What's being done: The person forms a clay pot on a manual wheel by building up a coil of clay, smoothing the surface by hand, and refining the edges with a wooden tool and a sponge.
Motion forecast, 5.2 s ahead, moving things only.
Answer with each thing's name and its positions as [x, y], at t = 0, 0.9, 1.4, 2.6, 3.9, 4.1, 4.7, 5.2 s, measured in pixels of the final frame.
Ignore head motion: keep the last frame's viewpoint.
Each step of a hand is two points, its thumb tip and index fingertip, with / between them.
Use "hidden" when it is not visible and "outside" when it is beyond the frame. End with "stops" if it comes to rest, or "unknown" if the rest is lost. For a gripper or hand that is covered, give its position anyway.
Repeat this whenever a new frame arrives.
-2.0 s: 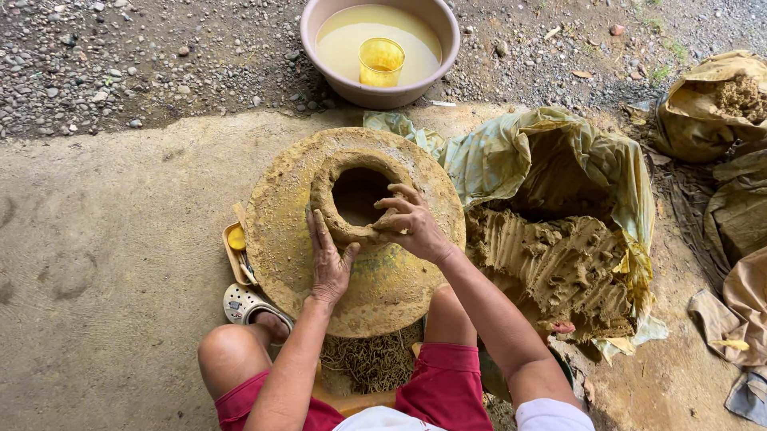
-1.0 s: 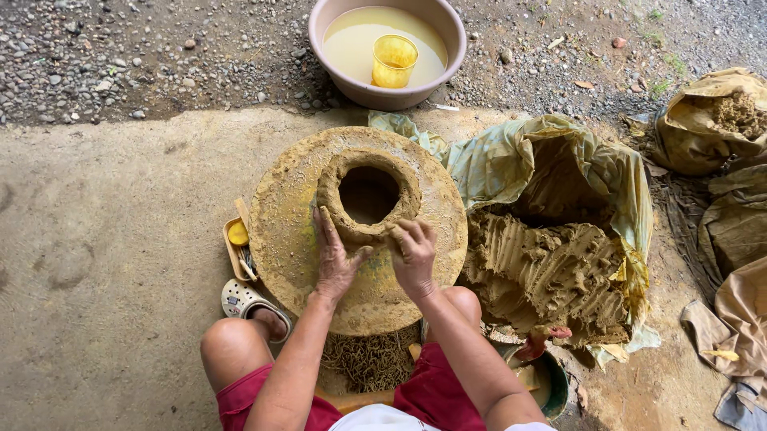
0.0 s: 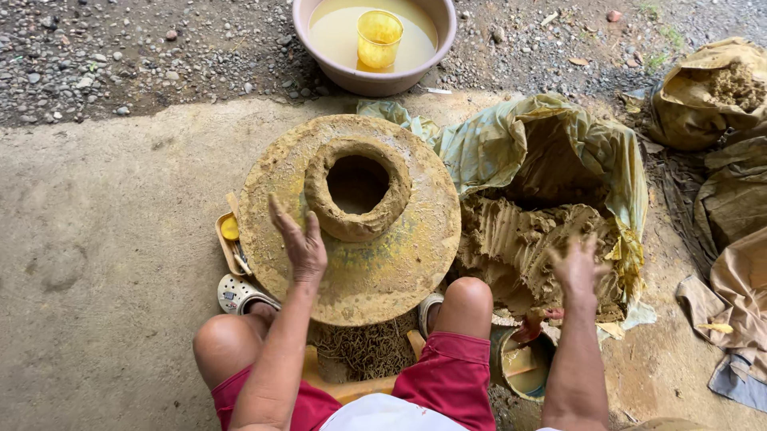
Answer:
left hand: [314, 215]/[276, 192] [362, 151]/[387, 118] [372, 165]/[392, 121] [364, 154]/[392, 129] [374, 150]/[397, 135] [389, 165]/[390, 112] [384, 166]/[381, 109] [356, 152]/[391, 119]
right hand: [560, 240]/[578, 229] [409, 268]/[428, 241] [415, 266]/[423, 252] [416, 268]/[431, 249] [420, 260]/[435, 246] [426, 257]/[442, 235] [425, 258]/[439, 235] [418, 256]/[434, 232]

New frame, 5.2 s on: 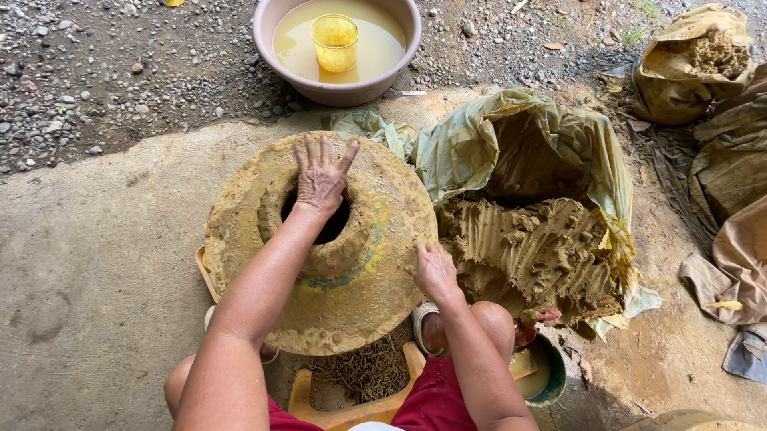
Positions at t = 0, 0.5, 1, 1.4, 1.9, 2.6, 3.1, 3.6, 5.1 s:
clay pot: [316, 221] [316, 217] [318, 215] [318, 217] [315, 214] [327, 215] [329, 216] [330, 214] [327, 227]
left hand: [326, 171]/[355, 136] [334, 170]/[351, 137] [333, 178]/[343, 133] [336, 171]/[340, 129] [335, 163]/[356, 139] [347, 166]/[366, 139] [340, 171]/[362, 136] [348, 183]/[349, 123] [335, 177]/[351, 135]

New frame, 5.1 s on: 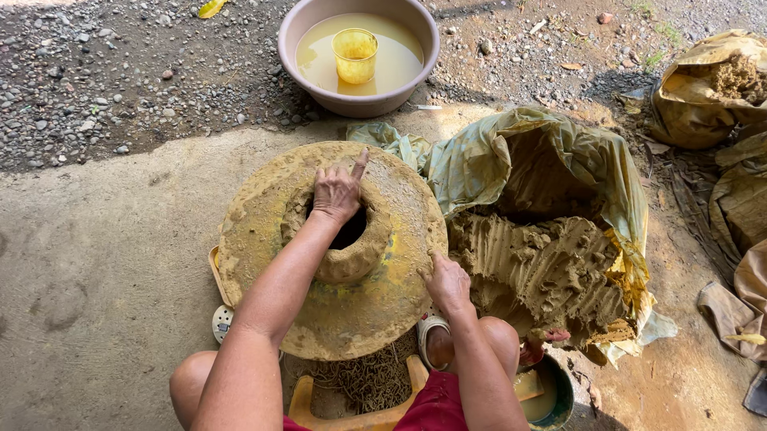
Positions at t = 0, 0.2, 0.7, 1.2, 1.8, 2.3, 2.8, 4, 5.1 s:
left hand: [346, 184]/[364, 143] [349, 178]/[371, 153] [349, 188]/[362, 148] [351, 200]/[354, 147] [336, 189]/[348, 144] [291, 166]/[271, 154] [246, 271]/[240, 269] [379, 372]/[376, 366] [388, 374]/[383, 362]
right hand: [419, 274]/[434, 263] [418, 272]/[431, 251] [405, 291]/[419, 270] [409, 286]/[425, 263] [411, 279]/[426, 253] [410, 274]/[417, 258] [386, 207]/[386, 201] [394, 207]/[396, 200] [381, 226]/[386, 219]

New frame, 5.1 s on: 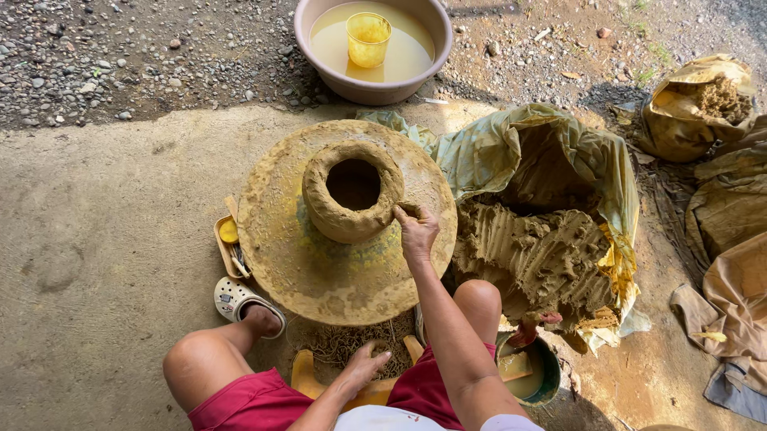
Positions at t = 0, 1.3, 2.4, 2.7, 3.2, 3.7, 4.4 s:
round pottery wheel: [348, 223] [348, 223] [348, 223] [348, 223] [348, 223] [371, 251] [348, 218]
flat wooden scraper: [514, 366] [514, 366] [514, 366] [527, 352] [547, 329] hidden hidden
left hand: [391, 353]/[384, 343] [376, 350]/[372, 337] [344, 359]/[341, 344] [345, 370]/[338, 354] [355, 366]/[348, 353] [271, 240]/[255, 241] [390, 351]/[386, 342]
right hand: [395, 209]/[400, 203] [423, 236]/[438, 233] [488, 339]/[493, 334] [486, 345]/[487, 342] [480, 343]/[482, 334] [448, 263]/[443, 230] [384, 163]/[383, 135]

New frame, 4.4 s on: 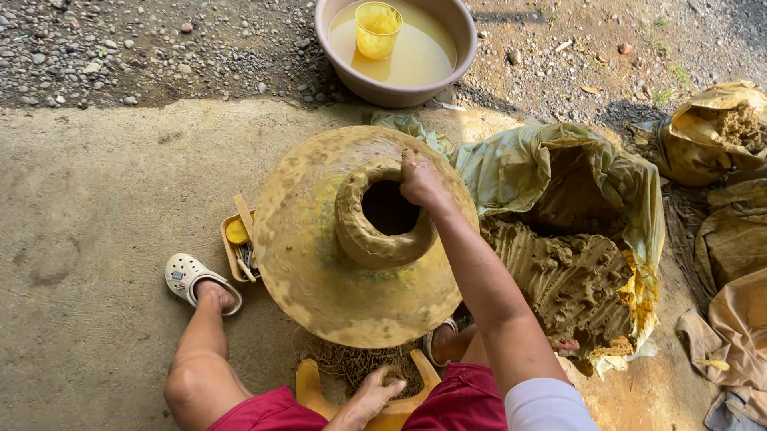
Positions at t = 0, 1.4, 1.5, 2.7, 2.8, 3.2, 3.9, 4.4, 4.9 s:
clay pot: [387, 214] [375, 216] [374, 217] [376, 207] [375, 205] [374, 210] [372, 203] [373, 207] [379, 220]
left hand: [404, 383]/[397, 370] [401, 395]/[391, 383] [394, 391]/[385, 390] [253, 248]/[241, 252] [268, 251]/[241, 265] [292, 301]/[261, 296] [301, 203]/[321, 193] [280, 219]/[230, 218] [410, 373]/[400, 381]

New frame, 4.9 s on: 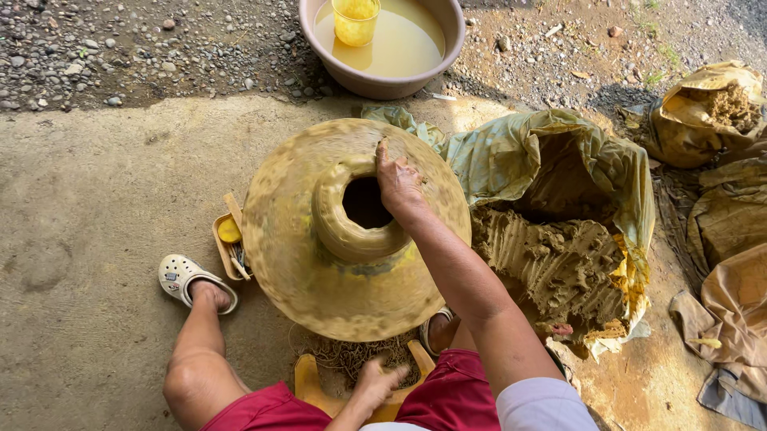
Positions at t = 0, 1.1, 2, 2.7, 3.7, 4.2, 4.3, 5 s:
left hand: [403, 359]/[393, 367] [276, 272]/[247, 289] [244, 288]/[239, 292] [307, 298]/[276, 300] [407, 366]/[395, 348] [394, 369]/[397, 349] [337, 305]/[316, 286] [259, 269]/[238, 278]
right hand: [392, 175]/[385, 137] [400, 174]/[393, 135] [400, 186]/[405, 144] [400, 185]/[405, 149] [399, 177]/[391, 136] [397, 170]/[386, 130] [396, 168]/[384, 131] [398, 173]/[380, 133]

